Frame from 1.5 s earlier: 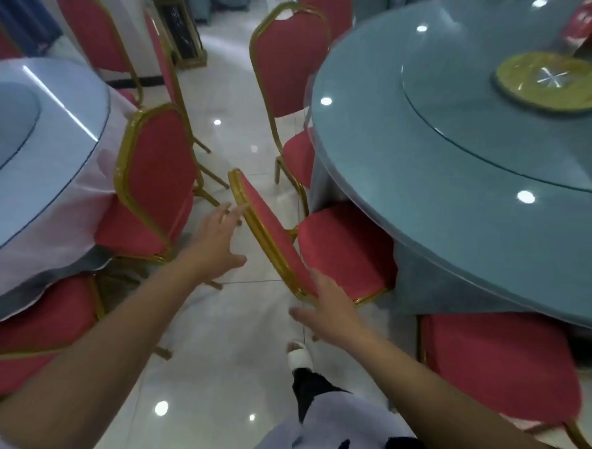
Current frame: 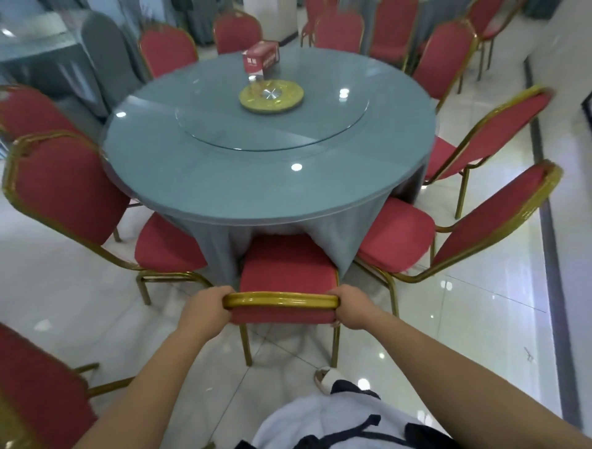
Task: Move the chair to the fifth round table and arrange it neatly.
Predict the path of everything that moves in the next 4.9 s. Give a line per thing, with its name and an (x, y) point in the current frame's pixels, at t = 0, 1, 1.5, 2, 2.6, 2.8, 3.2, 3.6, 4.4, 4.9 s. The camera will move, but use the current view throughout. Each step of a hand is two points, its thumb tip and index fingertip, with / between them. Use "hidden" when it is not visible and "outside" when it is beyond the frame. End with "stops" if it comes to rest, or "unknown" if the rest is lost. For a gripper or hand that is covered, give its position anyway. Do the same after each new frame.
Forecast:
red chair with gold frame: (285, 287) (289, 289) (288, 279) (288, 277) (298, 284) stops
red chair with gold frame: (481, 144) (481, 144) (481, 144) (481, 144) (481, 144) (481, 144) (481, 144) (481, 144) (477, 127) (467, 140)
left hand: (229, 313)/(238, 304) (229, 317)/(239, 318) (229, 310)/(237, 305) (298, 302)/(289, 269) (534, 317)/(517, 280) outside/(576, 271) outside outside (533, 110)/(509, 100) (504, 119)/(501, 114)
right hand: (337, 314)/(327, 313) (347, 313)/(337, 319) (345, 301)/(333, 303) (350, 297)/(351, 279) outside outside outside outside (567, 95)/(548, 82) (552, 98)/(541, 101)

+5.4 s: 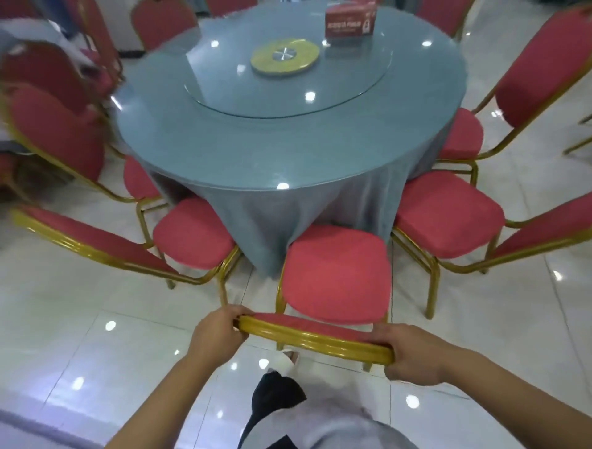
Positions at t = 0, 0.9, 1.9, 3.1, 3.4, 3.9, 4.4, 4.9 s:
red chair with gold frame: (328, 301) (322, 260) (324, 255) (329, 253) (325, 252) (331, 247) (316, 262) (316, 262)
left hand: (248, 326)/(255, 313) (255, 293)/(265, 292) (273, 284)/(279, 286) (275, 272)/(285, 272) (278, 273)/(286, 271) (308, 278)/(300, 244) (574, 298)/(561, 253) outside
right hand: (390, 370)/(351, 345) (396, 280)/(372, 254) (404, 259)/(385, 258) (406, 247)/(390, 244) (370, 262)/(388, 224) (393, 282)/(400, 237) outside outside

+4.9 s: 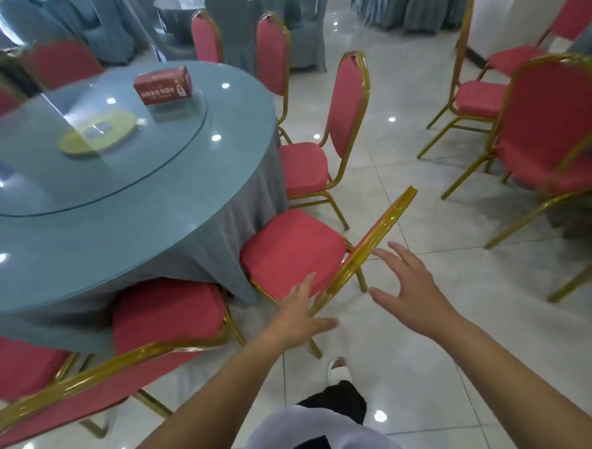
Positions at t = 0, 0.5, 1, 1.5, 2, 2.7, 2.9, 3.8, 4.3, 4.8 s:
red chair with gold frame: (319, 259) (324, 267) (318, 267) (285, 240) (290, 226) (287, 237) (286, 238) (289, 231) (294, 225) (295, 232)
left hand: (340, 321)/(314, 270) (355, 288)/(342, 262) (354, 275)/(355, 248) (324, 227)/(328, 213) (330, 206)/(332, 197) (322, 217)/(323, 203) (323, 219)/(325, 205) (330, 213)/(333, 204) (375, 161)/(348, 149) (400, 114)/(382, 100)
right hand: (369, 288)/(370, 249) (392, 226)/(374, 206) (405, 203)/(381, 208) (358, 167)/(346, 175) (356, 146)/(351, 150) (348, 161)/(342, 162) (350, 162)/(343, 162) (356, 153)/(348, 155) (406, 143)/(387, 130) (420, 93)/(408, 82)

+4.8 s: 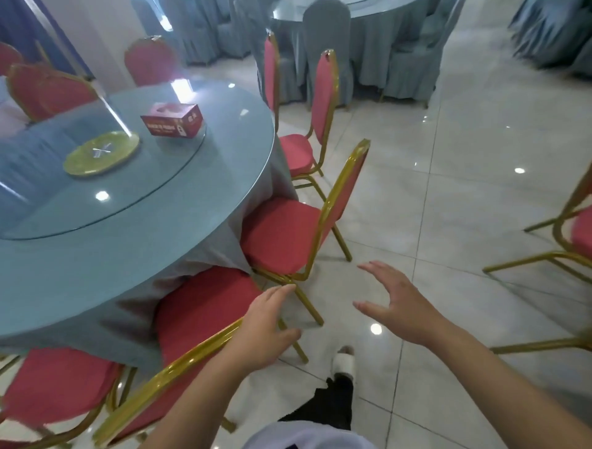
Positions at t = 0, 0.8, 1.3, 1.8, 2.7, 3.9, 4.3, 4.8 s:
red chair with gold frame: (305, 227) (315, 208) (320, 197) (319, 193) (315, 188) (317, 149) stops
red chair with gold frame: (316, 116) (316, 116) (316, 116) (316, 116) (316, 116) (316, 116) (316, 116) (309, 103)
left hand: (301, 325)/(295, 280) (342, 198)/(340, 177) (358, 174)/(351, 158) (357, 173)/(351, 160) (357, 170)/(349, 158) (357, 69)/(334, 62) (343, 71)/(322, 71) (336, 80)/(328, 78)
right hand: (354, 302)/(357, 262) (360, 165)/(347, 144) (362, 134)/(360, 138) (361, 134)/(356, 139) (362, 133)/(339, 122) (382, 51)/(374, 48) (346, 44)/(336, 38) (327, 55)/(325, 56)

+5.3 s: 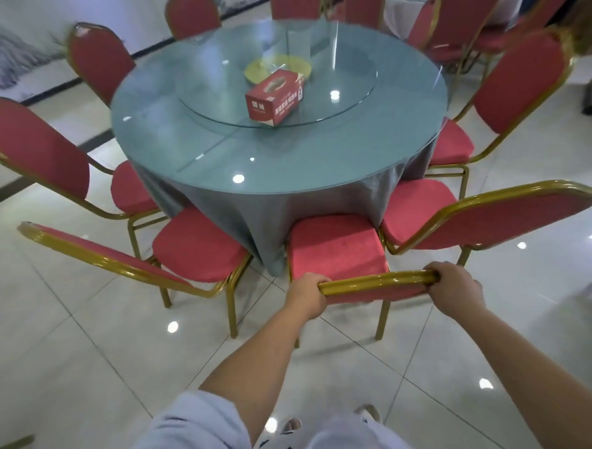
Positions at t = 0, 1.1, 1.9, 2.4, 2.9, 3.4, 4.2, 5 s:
red chair with gold frame: (347, 268) (336, 254) (337, 257) (338, 256) (334, 254) (336, 256) (341, 256) (348, 255)
red chair with gold frame: (462, 220) (462, 220) (462, 220) (462, 220) (462, 220) (462, 220) (462, 220) (453, 212)
left hand: (317, 296)/(333, 301) (306, 278)/(316, 277) (315, 282)/(322, 282) (313, 289)/(320, 288) (305, 287)/(315, 282) (309, 284)/(319, 283) (443, 276)/(419, 238) (501, 199)/(504, 192)
right hand: (436, 286)/(422, 280) (403, 258)/(395, 254) (407, 260)/(401, 260) (411, 262)/(402, 260) (413, 262)/(401, 256) (412, 260)/(405, 259) (550, 290)/(551, 264) (575, 197)/(567, 177)

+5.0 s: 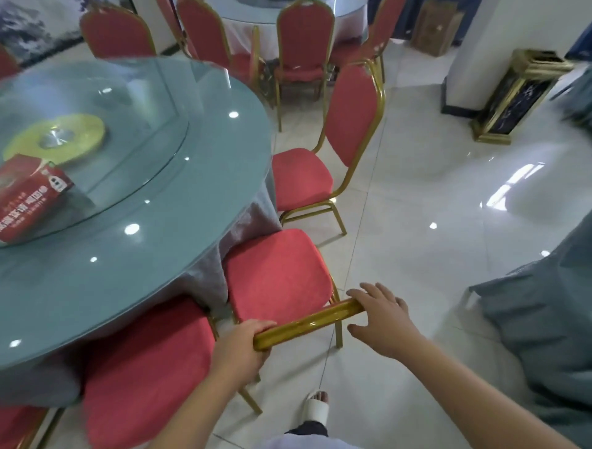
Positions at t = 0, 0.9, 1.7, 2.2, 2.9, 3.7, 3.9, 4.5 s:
red chair with gold frame: (289, 294) (301, 229) (313, 259) (296, 257) (291, 243) (297, 248) (297, 247) (310, 238)
left hand: (270, 339)/(280, 321) (313, 235)/(304, 224) (339, 303)/(341, 283) (327, 289)/(331, 279) (339, 248)/(338, 247) (349, 252)/(348, 250) (351, 253)/(349, 249) (405, 171)/(389, 155)
right hand: (349, 324)/(346, 288) (376, 198)/(363, 203) (403, 220)/(393, 224) (375, 198)/(367, 207) (363, 180)/(364, 187) (371, 195)/(350, 186) (370, 195)/(351, 186) (414, 175)/(394, 162)

